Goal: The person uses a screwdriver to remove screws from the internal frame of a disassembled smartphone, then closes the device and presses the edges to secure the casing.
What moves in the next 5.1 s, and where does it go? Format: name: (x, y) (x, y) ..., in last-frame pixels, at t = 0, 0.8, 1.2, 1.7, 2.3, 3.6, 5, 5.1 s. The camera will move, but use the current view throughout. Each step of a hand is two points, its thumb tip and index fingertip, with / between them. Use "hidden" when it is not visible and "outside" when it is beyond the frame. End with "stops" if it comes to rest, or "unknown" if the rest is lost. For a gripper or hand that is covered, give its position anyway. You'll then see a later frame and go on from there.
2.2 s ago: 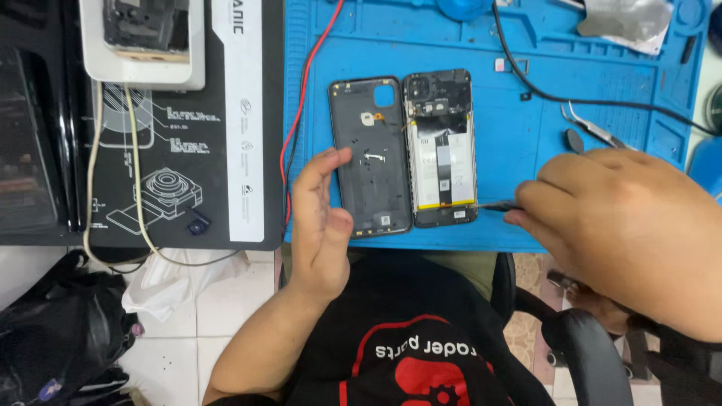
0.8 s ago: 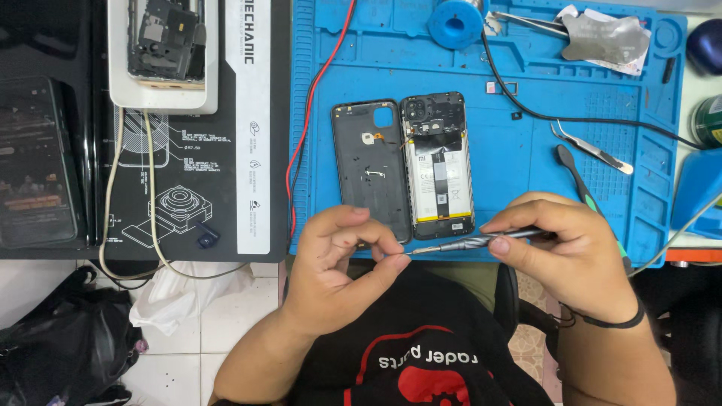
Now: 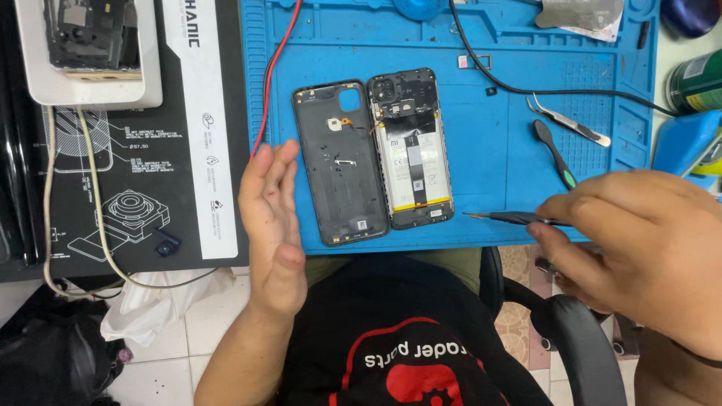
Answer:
dark precision screwdriver: (521, 218) (465, 210) (461, 206) (470, 214) (435, 195) (413, 223) (475, 198) (490, 138)
left hand: (293, 250)/(263, 152) (280, 231)/(272, 153) (284, 227)/(276, 150) (286, 237)/(280, 155) (252, 243)/(249, 166) (336, 257)/(273, 186) (345, 261)/(232, 155) (336, 245)/(209, 141)
right hand: (539, 243)/(545, 216) (488, 232)/(475, 197) (478, 230)/(470, 195) (486, 246)/(506, 221) (443, 219)/(449, 192) (433, 237)/(436, 211) (477, 213)/(487, 184) (501, 153)/(513, 125)

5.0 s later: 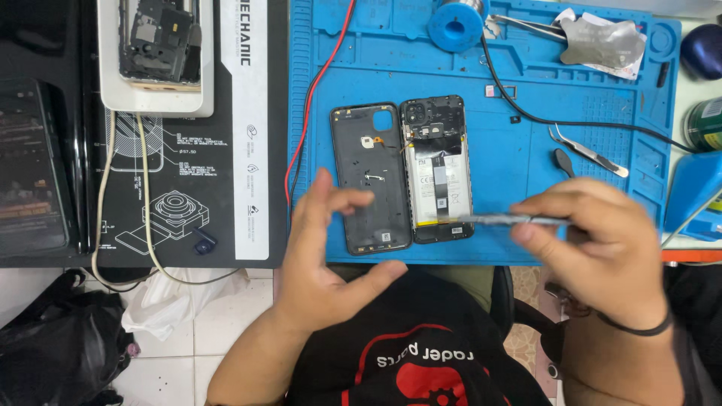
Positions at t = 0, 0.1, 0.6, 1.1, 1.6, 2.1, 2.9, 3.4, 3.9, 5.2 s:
dark precision screwdriver: (513, 220) (533, 169) (463, 97) (459, 83) (438, 81) (445, 79) (510, 88) (557, 94) (589, 149) (578, 154)
left hand: (395, 265)/(319, 168) (388, 250)/(296, 155) (381, 236)/(283, 143) (377, 236)/(283, 142) (379, 233)/(286, 139) (381, 230)/(297, 139) (384, 237)/(310, 148) (383, 238)/(332, 162) (482, 203)/(474, 143) (490, 111)/(479, 87)
right hand: (515, 233)/(525, 209) (542, 183)/(555, 161) (473, 107)/(477, 88) (455, 93)/(469, 80) (433, 92)/(449, 71) (439, 90)/(465, 63) (437, 107)/(458, 78) (586, 104)/(578, 93) (585, 187)/(576, 156) (583, 188)/(582, 163)

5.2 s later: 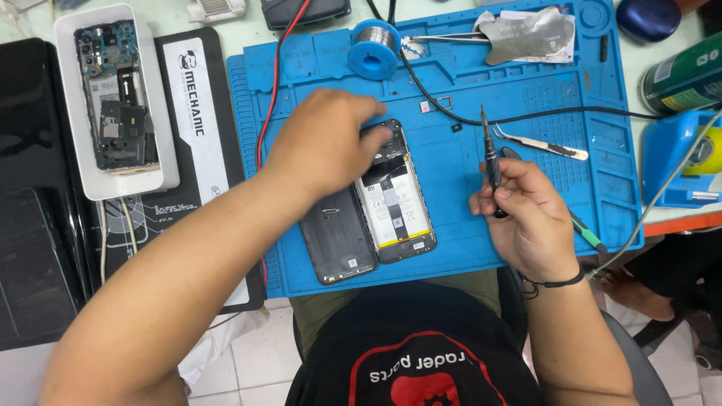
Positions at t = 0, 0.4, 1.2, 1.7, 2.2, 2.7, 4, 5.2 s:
dark precision screwdriver: (491, 160) (489, 158) (487, 160) (479, 170) (453, 201) (349, 231) (366, 231) (393, 285)
left hand: (389, 139)/(379, 118) (373, 124)/(331, 104) (391, 117)/(351, 95) (319, 191)/(286, 166) (336, 296)/(257, 227) (334, 294)/(254, 241) (287, 282)/(231, 230) (332, 321)/(255, 257)
right hand: (504, 192)/(496, 168) (502, 187)/(493, 163) (502, 189)/(495, 164) (493, 200)/(487, 175) (465, 219)/(467, 194) (372, 238)/(365, 224) (388, 233)/(383, 219) (423, 274)/(414, 267)

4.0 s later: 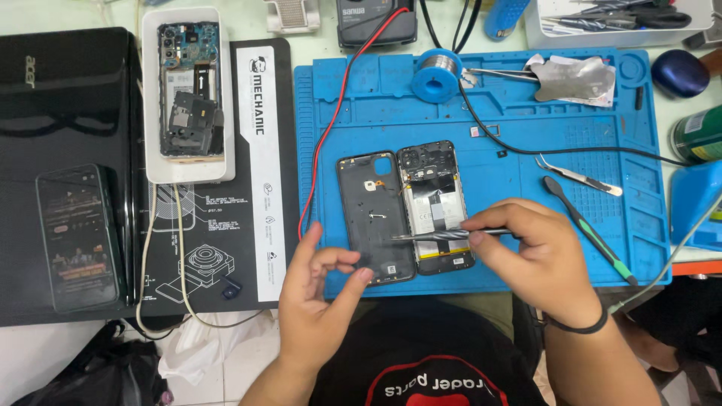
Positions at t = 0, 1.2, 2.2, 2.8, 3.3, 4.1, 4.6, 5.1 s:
dark precision screwdriver: (453, 235) (482, 288) (441, 122) (424, 127) (429, 129) (443, 134) (429, 235) (438, 260)
left hand: (367, 277)/(320, 221) (416, 317)/(372, 244) (394, 275)/(309, 199) (399, 271)/(313, 194) (403, 275)/(320, 198) (407, 291)/(325, 219) (401, 292)/(312, 214) (386, 293)/(326, 223)
right hand: (476, 239)/(474, 225) (503, 282)/(492, 275) (448, 123)/(454, 112) (405, 123)/(425, 100) (435, 124)/(459, 103) (455, 140)/(475, 116) (445, 246)/(452, 227) (452, 271)/(458, 252)

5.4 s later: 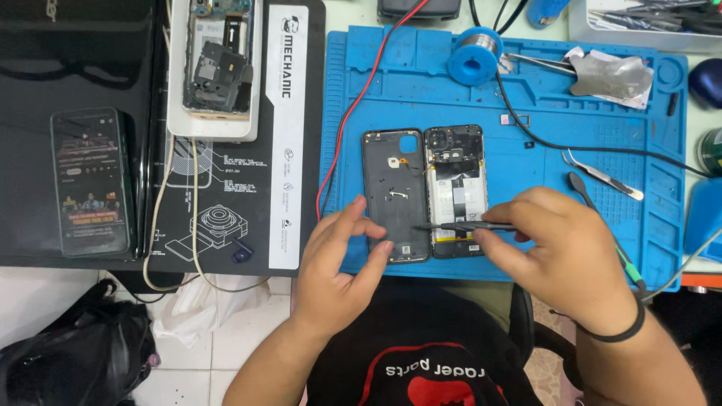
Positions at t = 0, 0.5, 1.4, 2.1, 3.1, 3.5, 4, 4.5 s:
dark precision screwdriver: (465, 226) (472, 228) (473, 228) (466, 240) (476, 229) (464, 240) (478, 233) (485, 232)
left hand: (388, 247)/(363, 190) (410, 242)/(377, 170) (410, 242)/(367, 169) (395, 259)/(363, 172) (392, 237)/(377, 170) (404, 259)/(385, 181) (414, 244)/(384, 165) (420, 242)/(393, 164)
right hand: (479, 235)/(490, 218) (488, 234)/(494, 225) (490, 233)/(493, 230) (480, 242)/(482, 240) (490, 234)/(499, 221) (484, 244)/(490, 230) (494, 241)/(498, 230) (499, 236)/(501, 232)

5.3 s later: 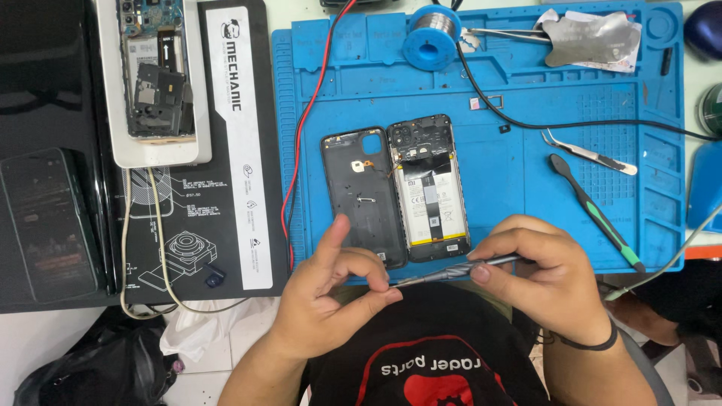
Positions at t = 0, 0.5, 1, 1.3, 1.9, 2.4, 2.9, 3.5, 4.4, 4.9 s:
dark precision screwdriver: (456, 271) (464, 276) (458, 275) (449, 278) (468, 249) (436, 148) (414, 144) (417, 149) (419, 223) (439, 231)
left hand: (395, 299)/(346, 211) (400, 303)/(352, 215) (392, 302)/(346, 212) (386, 313)/(346, 230) (368, 325)/(286, 207) (362, 278)/(266, 183) (358, 276)/(269, 183) (359, 279)/(277, 187) (300, 274)/(290, 190) (344, 266)/(312, 217)
right hand: (477, 274)/(477, 258) (481, 282)/(485, 261) (478, 282)/(483, 260) (478, 278)/(475, 264) (488, 259)/(493, 238) (446, 159)/(456, 139) (421, 156)/(437, 130) (420, 160)/(438, 134) (431, 239)/(442, 219) (453, 247)/(457, 224)

